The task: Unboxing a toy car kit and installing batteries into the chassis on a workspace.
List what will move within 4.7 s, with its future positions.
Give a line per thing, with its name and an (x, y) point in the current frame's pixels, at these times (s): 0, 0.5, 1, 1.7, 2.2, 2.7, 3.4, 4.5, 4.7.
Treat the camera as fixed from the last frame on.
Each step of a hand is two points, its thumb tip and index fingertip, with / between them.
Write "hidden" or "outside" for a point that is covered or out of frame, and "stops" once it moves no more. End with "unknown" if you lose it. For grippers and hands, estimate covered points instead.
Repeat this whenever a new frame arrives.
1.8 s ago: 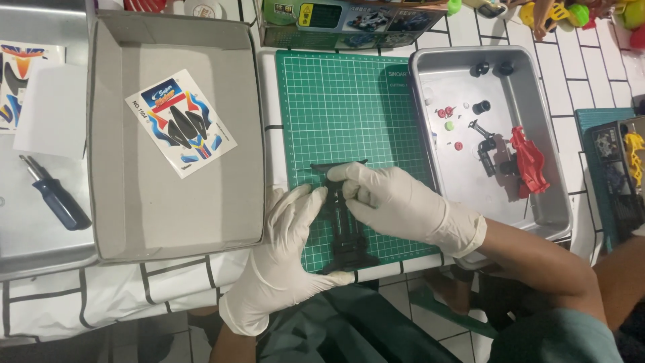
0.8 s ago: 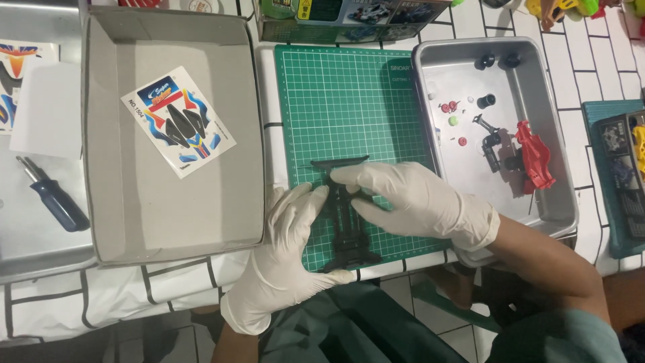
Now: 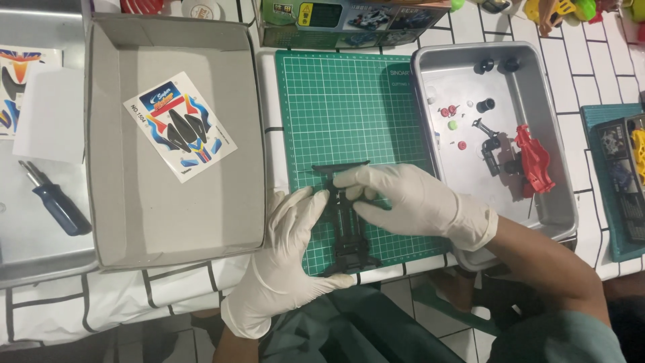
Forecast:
small silver motor with blue cap: (437, 138) (437, 138) (437, 138) (437, 138) (437, 138) (446, 127) (527, 147) (449, 214) (427, 212)
left hand: (355, 282)/(324, 194) (357, 285)/(326, 194) (351, 279)/(318, 193) (354, 277)/(318, 189) (361, 285)/(327, 193) (384, 252)/(363, 207) (377, 193)/(374, 188) (428, 232)/(437, 230) (402, 234)/(419, 227)
right hand: (357, 203)/(340, 179) (372, 190)/(356, 164) (541, 121)/(523, 112) (435, 98)/(430, 94) (392, 180)/(404, 196) (443, 132)/(431, 125) (518, 150)/(515, 131) (447, 226)/(452, 193) (422, 225)/(429, 194)

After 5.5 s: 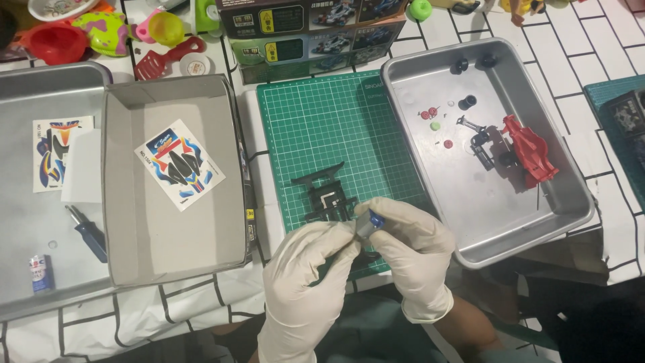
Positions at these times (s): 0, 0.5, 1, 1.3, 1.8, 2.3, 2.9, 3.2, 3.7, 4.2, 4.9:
small silver motor with blue cap: (369, 224) (369, 237) (365, 261) (359, 270) (347, 277) (337, 280) (342, 288) (336, 290) (350, 292) (340, 243) (329, 195)
left hand: (353, 243)/(350, 228) (362, 252)/(358, 247) (347, 263)/(351, 277) (349, 267)/(345, 265) (334, 282)/(332, 267) (320, 272)/(335, 268) (336, 292)/(314, 290) (325, 289)/(329, 289) (344, 304)/(336, 291) (331, 254)/(329, 237) (376, 274)/(316, 213)
right hand: (369, 232)/(373, 206) (374, 241)/(374, 216) (375, 262)/(366, 235) (366, 279)/(358, 248) (347, 286)/(349, 252) (338, 286)/(340, 255) (341, 300)/(344, 260) (337, 299)/(335, 263) (350, 300)/(351, 264) (346, 243)/(344, 231) (340, 200)/(338, 196)

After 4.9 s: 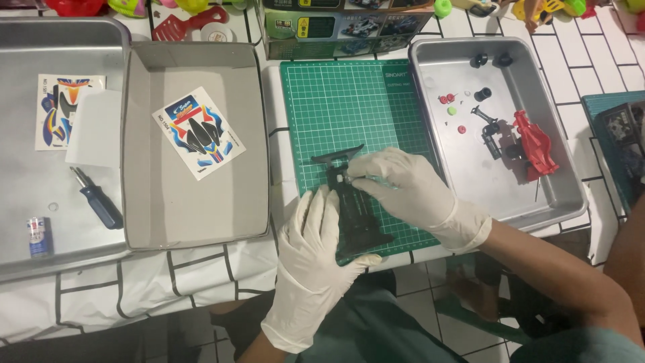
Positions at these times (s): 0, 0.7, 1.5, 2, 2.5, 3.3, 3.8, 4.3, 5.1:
left hand: (385, 257)/(331, 195) (375, 253)/(334, 202) (376, 256)/(334, 202) (372, 258)/(338, 196) (369, 255)/(337, 197) (368, 257)/(335, 196) (371, 257)/(336, 197) stops
right hand: (355, 183)/(354, 178) (367, 184)/(348, 181) (367, 184)/(354, 177) (502, 121)/(483, 121) (528, 122)/(511, 127) (467, 100)/(455, 102) (462, 108)/(456, 113) (477, 101)/(471, 99) (469, 99)/(461, 90)

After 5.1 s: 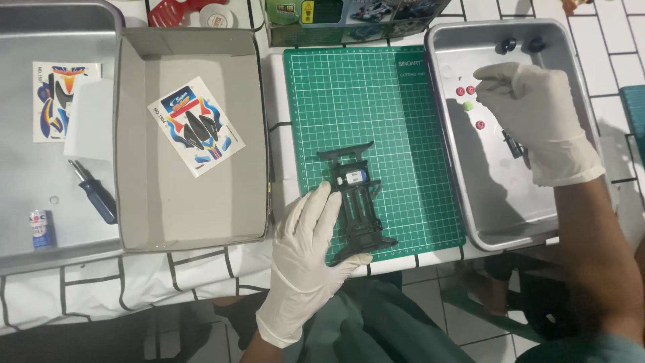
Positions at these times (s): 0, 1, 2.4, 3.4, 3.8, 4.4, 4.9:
left hand: (374, 256)/(337, 195) (371, 254)/(334, 195) (359, 220)/(355, 220) (372, 247)/(357, 216) (371, 245)/(357, 213) (379, 249)/(360, 205) (200, 295)/(197, 272)
right hand: (487, 91)/(478, 80) (448, 119)/(437, 111) (395, 220)/(375, 221) (391, 218)/(380, 221) (391, 218)/(378, 222) (399, 212)/(390, 212) (401, 215)/(392, 206)

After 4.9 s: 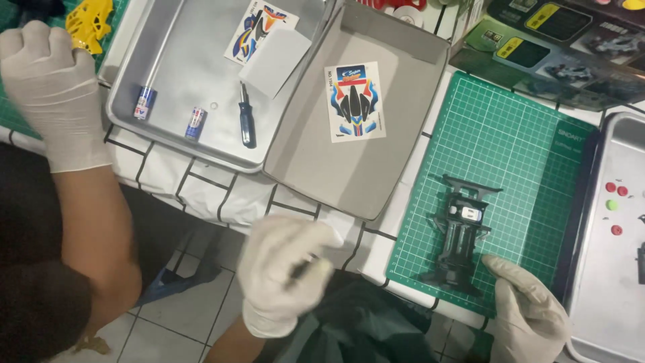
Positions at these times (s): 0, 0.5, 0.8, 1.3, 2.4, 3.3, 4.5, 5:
blue and white AA battery: (195, 123) (195, 123) (195, 123) (210, 116) (475, 334) (498, 243) (470, 239) (465, 238)
blue and white AA battery: (144, 103) (156, 97) (160, 95) (200, 111) (508, 354) (493, 320) (484, 295) (474, 295)
left hand: (325, 245)/(332, 225) (199, 112)/(134, 86) (209, 116)/(143, 96) (214, 122)/(190, 128) (440, 325)/(454, 302) (468, 334)/(450, 303) (473, 308)/(443, 302) (470, 312)/(437, 300)
right hand: (501, 276)/(495, 262) (488, 280)/(489, 266) (499, 286)/(501, 259) (485, 277)/(479, 272) (509, 304)/(519, 287) (496, 234)/(512, 221) (468, 234)/(472, 223) (461, 245)/(471, 225)

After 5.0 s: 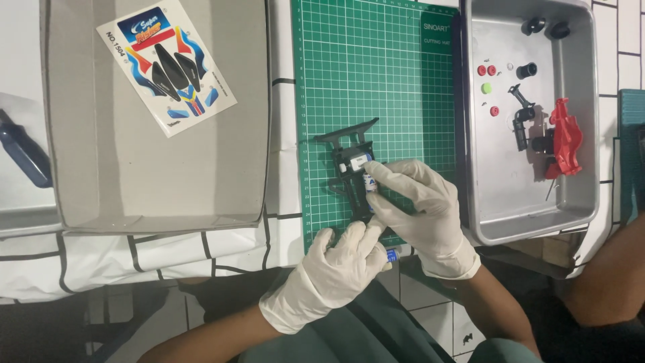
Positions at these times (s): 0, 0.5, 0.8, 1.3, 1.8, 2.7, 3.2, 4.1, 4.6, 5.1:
black toy car chassis: (358, 179) (358, 179) (357, 180) (356, 182) (356, 182) (355, 184) (357, 183) (387, 203) (372, 207) (368, 208)
blue and white AA battery: (370, 185) (371, 185) (370, 186) (369, 192) (370, 191) (367, 191) (374, 191) (388, 203) (385, 205) (379, 200)
blue and white AA battery: (391, 256) (390, 256) (389, 256) (390, 257) (390, 261) (392, 262) (392, 262) (360, 200) (382, 141) (382, 146)
left hand: (399, 253)/(366, 256) (380, 247)/(364, 257) (376, 244)/(364, 256) (387, 248)/(367, 252) (378, 247)/(367, 254) (388, 251)/(371, 252) (385, 252)/(369, 255) (373, 210)/(354, 195) (356, 168)/(359, 147) (357, 174)/(362, 150)
right hand: (371, 188)/(372, 167) (372, 189)/(372, 169) (374, 190)/(374, 171) (367, 197)/(371, 173) (368, 198)/(370, 176) (368, 197)/(368, 178) (370, 195)/(374, 180) (389, 196)/(398, 191) (386, 197)/(392, 189) (373, 213)/(383, 187)

